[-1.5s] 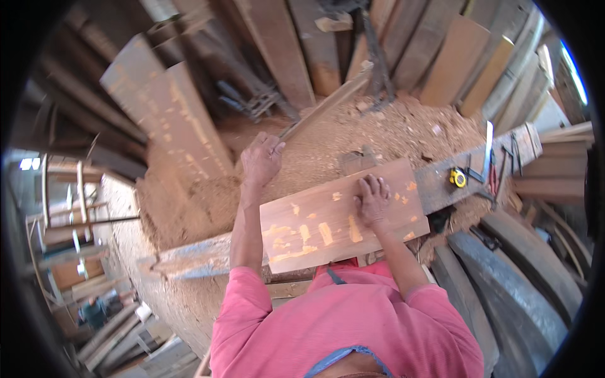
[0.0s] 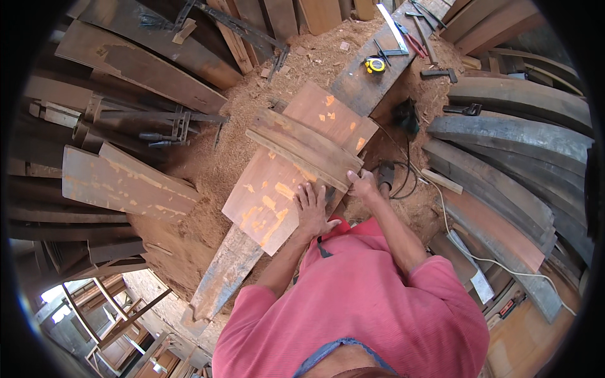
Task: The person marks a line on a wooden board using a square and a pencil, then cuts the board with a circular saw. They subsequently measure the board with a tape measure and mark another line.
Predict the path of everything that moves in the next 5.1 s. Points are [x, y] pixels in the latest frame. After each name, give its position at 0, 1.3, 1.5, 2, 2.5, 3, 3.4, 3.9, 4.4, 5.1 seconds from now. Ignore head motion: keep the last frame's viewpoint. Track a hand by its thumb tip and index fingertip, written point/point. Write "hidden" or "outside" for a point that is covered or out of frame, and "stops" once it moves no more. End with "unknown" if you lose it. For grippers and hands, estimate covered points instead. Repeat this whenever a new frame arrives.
wide wooden board with orange filler patches: [288, 180] [285, 172] [284, 172] [284, 170] [281, 173] [284, 172] [280, 173] [282, 171] [282, 161] [284, 163]
wooden saw guide jig: [305, 149] [298, 141] [298, 141] [300, 141] [296, 143] [299, 139] [294, 140] [301, 123] stops
left hand: [336, 220]/[320, 186] [320, 209]/[326, 183] stops
right hand: [347, 171]/[349, 174] [363, 137]/[367, 133] [356, 112]/[364, 105] [374, 152]/[361, 155] [373, 149]/[364, 153] [370, 112]/[372, 111] [364, 154]/[351, 155] [359, 114]/[359, 113] [363, 133]/[365, 133] [367, 130]/[364, 131]

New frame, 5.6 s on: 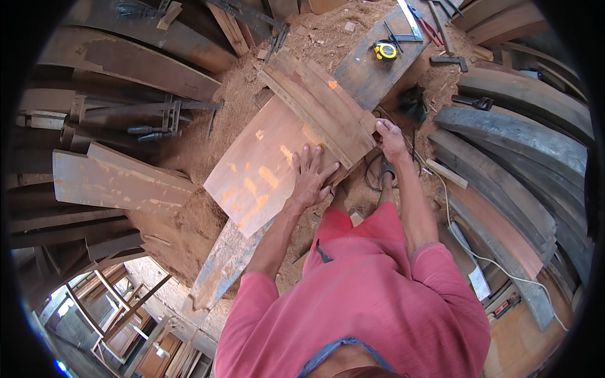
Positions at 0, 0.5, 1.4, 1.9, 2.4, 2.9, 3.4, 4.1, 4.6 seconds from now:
left hand: [326, 189]/[338, 166] [324, 189]/[336, 167] [261, 146]/[238, 137] [318, 202]/[327, 177] [323, 197]/[332, 175] [328, 194]/[336, 171] [325, 194]/[335, 172] stops
right hand: [377, 123]/[372, 123] [369, 154]/[366, 148] [358, 129]/[365, 118] [360, 125]/[361, 117] [369, 126]/[364, 122] [370, 127]/[364, 122] [370, 127]/[364, 122] [384, 66]/[382, 46] [377, 71]/[379, 54]

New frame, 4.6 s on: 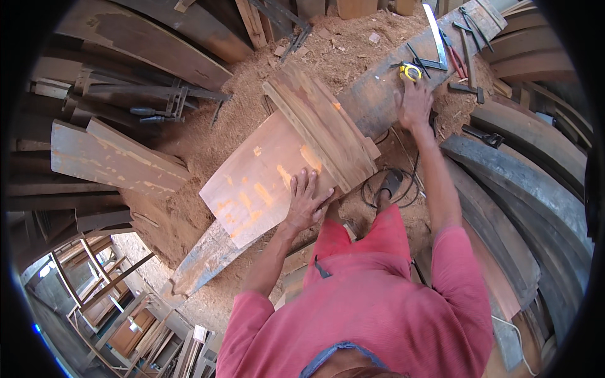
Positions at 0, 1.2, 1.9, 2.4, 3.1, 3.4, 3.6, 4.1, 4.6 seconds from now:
left hand: [319, 211]/[332, 190] [324, 207]/[335, 188] [320, 206]/[332, 186] [319, 205]/[331, 186] [323, 206]/[334, 186] [322, 208]/[334, 187] [325, 208]/[337, 189] [270, 100]/[273, 101] [270, 106]/[264, 104]
right hand: [397, 93]/[403, 76] [373, 156]/[373, 158] [348, 193]/[348, 187] [346, 184]/[343, 180] [368, 133]/[381, 121] [320, 104]/[328, 93] [322, 104]/[324, 100] [321, 106]/[324, 98] [325, 107]/[328, 102]

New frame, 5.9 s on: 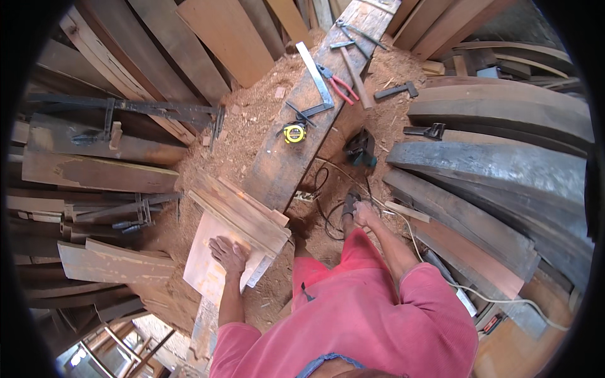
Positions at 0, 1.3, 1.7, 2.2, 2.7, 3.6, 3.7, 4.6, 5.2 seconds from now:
teal circular saw: [360, 148] hidden [361, 186] [385, 243] [339, 270] [329, 280] [326, 284] [302, 312] [277, 325]
left hand: [236, 245]/[216, 238] [238, 249]/[218, 240] [234, 249]/[216, 241] [243, 237]/[222, 231] [246, 235]/[225, 226] [248, 236]/[228, 222] [250, 237]/[231, 223] [283, 256]/[290, 241] [284, 238]/[299, 232]
right hand: [355, 214]/[356, 207] [376, 167]/[376, 161] [367, 192]/[371, 184] [388, 244]/[390, 241] [351, 262]/[353, 260] [343, 277]/[348, 272] [341, 282]/[346, 277] [324, 310]/[330, 300] [302, 325]/[308, 307]

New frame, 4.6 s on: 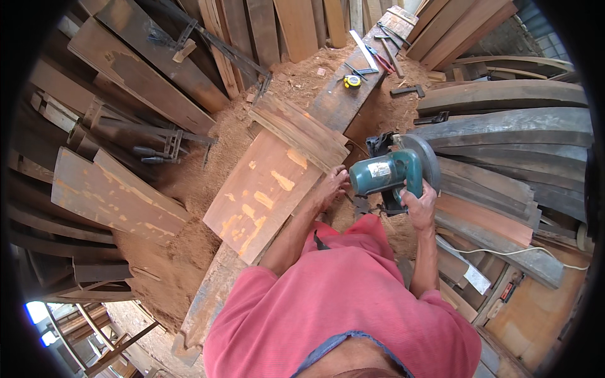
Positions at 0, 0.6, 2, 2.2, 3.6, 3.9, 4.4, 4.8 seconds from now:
teal circular saw: [397, 172] [377, 188] [417, 192] [414, 191] [405, 200] [403, 185] [381, 162] [372, 167]
left hand: [345, 171]/[344, 167] [346, 154]/[357, 153] [359, 270]/[364, 266] [359, 270]/[364, 265] [322, 204]/[308, 183] [316, 202]/[316, 180] [314, 200]/[316, 180] [318, 201]/[311, 179]
right hand: [404, 190]/[405, 184] [386, 209]/[386, 195] [417, 193]/[416, 188] [415, 192]/[414, 188] [406, 201]/[405, 197] [410, 191]/[409, 186] [389, 174]/[386, 168] [380, 180]/[379, 173]

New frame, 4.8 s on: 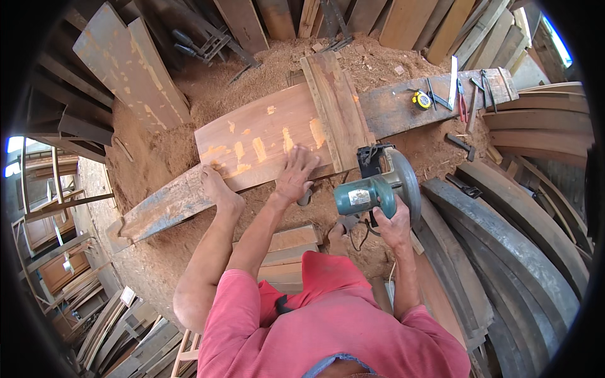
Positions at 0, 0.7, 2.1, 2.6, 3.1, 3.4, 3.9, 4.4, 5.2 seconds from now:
teal circular saw: [378, 191] [378, 191] [389, 196] [389, 195] [387, 192] [382, 191] [381, 190] [367, 190] [357, 186]
right hand: [376, 209]/[381, 201] [378, 208]/[381, 198] [392, 213]/[394, 204] [393, 212]/[396, 203] [390, 209]/[393, 199] [383, 207]/[384, 198] [383, 208]/[386, 199] [367, 207]/[372, 201] [356, 208]/[359, 202]

